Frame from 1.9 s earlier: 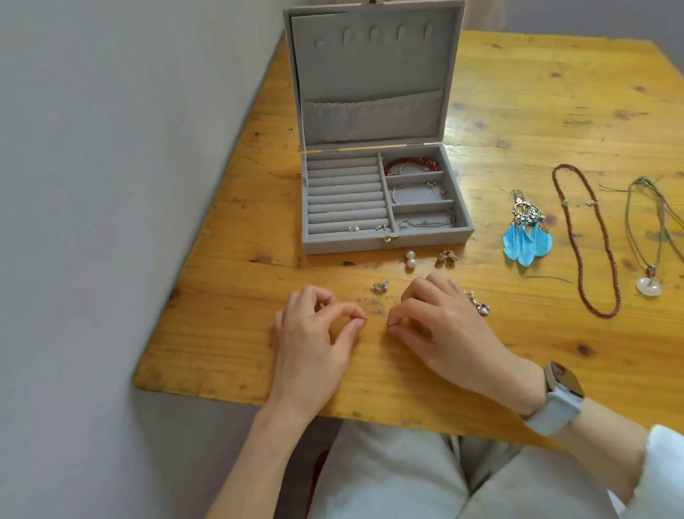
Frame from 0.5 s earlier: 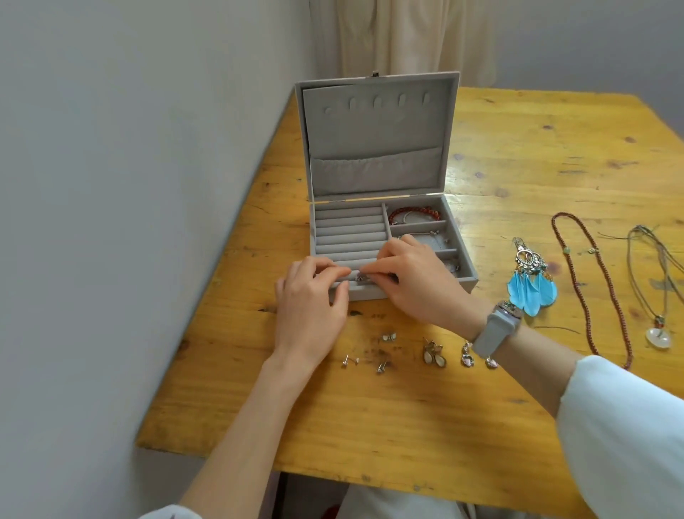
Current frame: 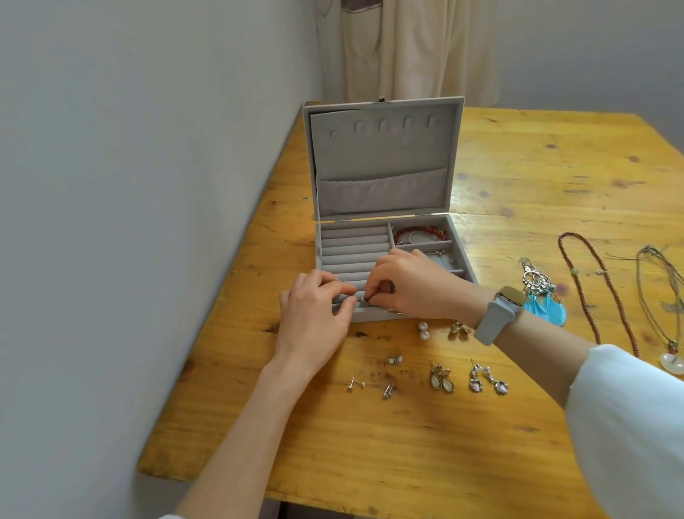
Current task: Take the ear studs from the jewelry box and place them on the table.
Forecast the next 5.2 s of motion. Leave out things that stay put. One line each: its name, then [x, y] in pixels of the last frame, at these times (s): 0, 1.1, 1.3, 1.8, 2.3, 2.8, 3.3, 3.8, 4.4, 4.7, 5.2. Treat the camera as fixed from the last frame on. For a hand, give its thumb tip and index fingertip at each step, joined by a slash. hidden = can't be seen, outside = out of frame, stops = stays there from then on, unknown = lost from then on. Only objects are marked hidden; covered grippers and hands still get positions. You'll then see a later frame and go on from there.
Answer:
small silver ear stud: [356, 296] [405, 364] [427, 409] [421, 405] stops
small silver ear stud: [366, 299] [439, 369] [445, 418] [425, 407] stops
small crystal ear stud: [390, 297] [390, 297] [390, 297] [390, 297] [390, 297] [390, 297] [396, 295] [393, 295] [457, 410] [453, 402] [454, 404]
small crystal ear stud: [397, 298] [397, 298] [397, 298] [397, 298] [397, 298] [397, 298] [408, 282] [455, 319] [473, 415] [465, 410] [460, 407]
left hand: [352, 291]/[353, 280] [404, 365]/[403, 364] [427, 414]/[422, 407] [420, 410]/[418, 399] [378, 319]/[380, 304] [382, 294]/[388, 284] [400, 293]/[403, 288] [393, 294]/[400, 296] [455, 417]/[460, 411] [445, 409]/[450, 402] [451, 407]/[452, 398]
right hand: [363, 293]/[360, 293] [441, 369]/[444, 372] [450, 413]/[446, 410] [429, 408]/[423, 402] [429, 323]/[417, 315] [409, 297]/[387, 287] [406, 276]/[408, 282] [454, 313]/[454, 318] [478, 411]/[478, 408] [472, 403]/[468, 403] [468, 405]/[459, 401]

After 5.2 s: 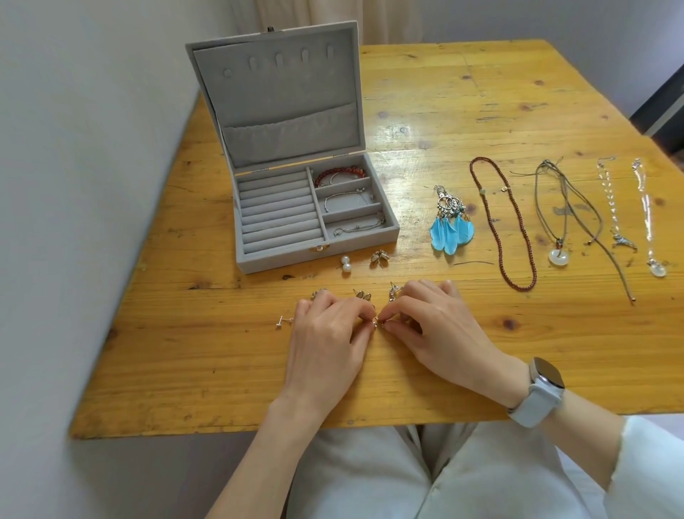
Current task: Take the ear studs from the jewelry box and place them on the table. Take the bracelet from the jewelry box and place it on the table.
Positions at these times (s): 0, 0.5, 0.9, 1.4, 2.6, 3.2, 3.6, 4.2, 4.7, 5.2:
red bead bracelet: [340, 175] [340, 175] [337, 176] [346, 160] [493, 302] [494, 326] stops
pale cord bracelet with red beads: [343, 177] [343, 177] [343, 177] [317, 180] [397, 234] [440, 295] [473, 289] [502, 289] [516, 299] [558, 324]
left hand: [371, 325]/[372, 317] [338, 219]/[337, 205] [320, 171]/[317, 162] [320, 172]/[315, 164] [388, 218]/[418, 218] [438, 274]/[450, 278] [472, 269]/[487, 267] [510, 265]/[531, 265] [523, 276]/[541, 270] [543, 322]/[541, 309]
right hand: [385, 320]/[381, 319] [376, 231]/[369, 230] [354, 159]/[356, 162] [356, 140]/[354, 139] [494, 274]/[483, 272] [511, 289]/[499, 272] [491, 298]/[487, 288] [511, 297]/[514, 292] [530, 303]/[536, 302] [572, 308]/[568, 304]

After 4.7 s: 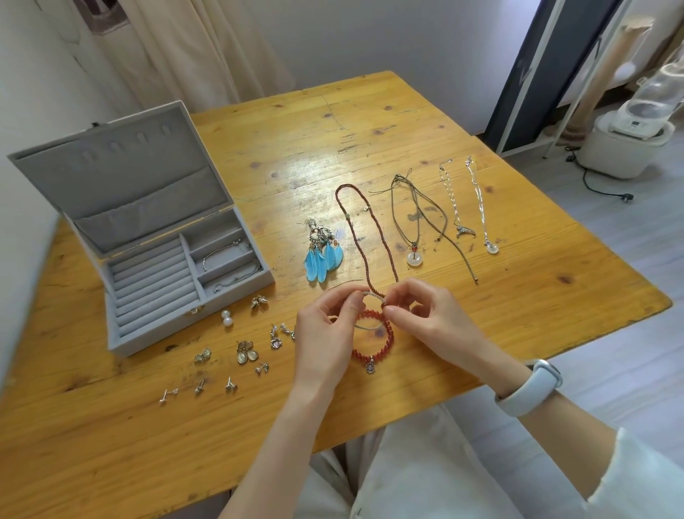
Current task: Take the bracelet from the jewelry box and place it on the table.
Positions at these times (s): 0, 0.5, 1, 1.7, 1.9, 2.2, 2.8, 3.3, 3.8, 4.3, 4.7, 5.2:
pale cord bracelet with red beads: [369, 310] [423, 319] [425, 324] [419, 327] stops
thin silver bangle bracelet: [222, 253] [222, 253] [222, 253] [222, 253] [222, 253] [223, 258] [169, 224] [334, 232] [481, 310] [491, 312] [485, 308] hidden
left hand: [363, 290]/[372, 281] [404, 322]/[400, 311] [420, 356]/[420, 334] [211, 243]/[215, 234] [189, 260]/[183, 245] [187, 261]/[181, 243] [154, 238]/[165, 222] [332, 242]/[347, 240] [463, 290]/[470, 281] [483, 336]/[477, 311] [492, 332]/[489, 304] [313, 209]/[317, 202]
right hand: [381, 311]/[382, 309] [427, 301]/[427, 298] [434, 318]/[426, 302] [272, 225]/[265, 226] [230, 235]/[239, 235] [239, 233]/[244, 237] [186, 208]/[179, 210] [350, 216]/[334, 216] [493, 285]/[479, 289] [506, 303]/[498, 283] [506, 301]/[495, 275] [353, 215]/[341, 202]

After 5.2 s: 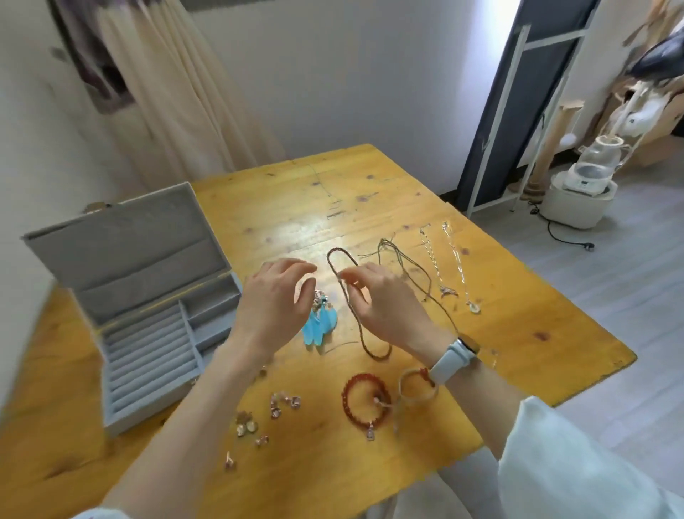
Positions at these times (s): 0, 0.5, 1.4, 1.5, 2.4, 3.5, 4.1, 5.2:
thin silver chain bracelet: [231, 346] [231, 346] [234, 343] [239, 341] [215, 311] [516, 335] [511, 345] [502, 330]
left hand: [311, 279]/[314, 271] [182, 337]/[173, 316] [207, 335]/[211, 332] [220, 333]/[222, 329] [197, 305]/[198, 310] [497, 336]/[509, 324] [503, 362]/[511, 341] [495, 345]/[489, 320]
right hand: [347, 284]/[336, 272] [212, 334]/[214, 338] [220, 305]/[214, 311] [231, 316]/[227, 319] [222, 311]/[221, 317] [529, 326]/[520, 326] [542, 360]/[518, 358] [515, 345]/[508, 312]

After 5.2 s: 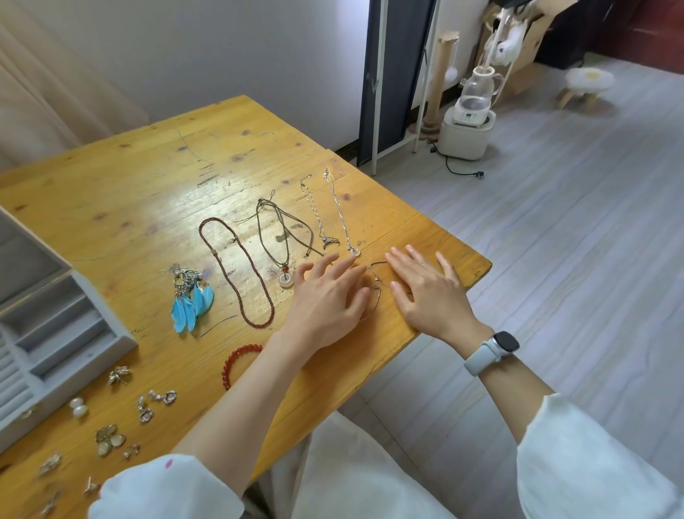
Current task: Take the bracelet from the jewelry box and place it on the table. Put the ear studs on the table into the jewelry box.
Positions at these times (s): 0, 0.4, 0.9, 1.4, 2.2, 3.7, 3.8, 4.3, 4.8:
white pearl ear stud: [80, 411] [80, 411] [80, 411] hidden hidden outside outside outside outside
white pearl ear stud: [77, 403] [77, 403] [77, 403] [87, 386] [104, 358] outside stops
left hand: [369, 284]/[367, 261] [350, 274]/[348, 249] [70, 251]/[78, 232] outside [62, 463]/[64, 442] outside outside outside outside
right hand: [392, 279]/[385, 249] [378, 267]/[373, 242] [156, 249]/[146, 245] [55, 421]/[67, 407] [110, 361]/[110, 356] outside stops

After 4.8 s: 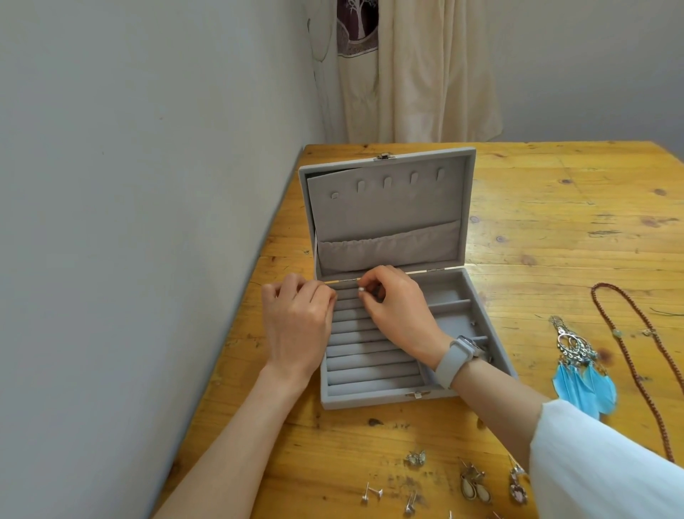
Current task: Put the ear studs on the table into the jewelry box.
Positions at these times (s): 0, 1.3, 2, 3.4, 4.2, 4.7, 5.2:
white pearl ear stud: [361, 289] [337, 296] stops
ornate metallic ear stud: [484, 415] [484, 415] [484, 415] [487, 416] [372, 293] stops
ornate metallic ear stud: [496, 416] [496, 416] [496, 416] [514, 412] [412, 296] [410, 296] [402, 291]
left hand: [328, 285]/[326, 292] [324, 326]/[319, 306] [325, 336]/[330, 309] [500, 417]/[492, 391] [373, 290]/[376, 275] [376, 293]/[376, 277] [372, 294]/[376, 286]
right hand: [362, 289]/[359, 284] [343, 292]/[338, 285] [371, 309]/[361, 295] [519, 408]/[500, 387] [412, 298]/[405, 284] [410, 295]/[402, 283] [401, 288]/[398, 276]

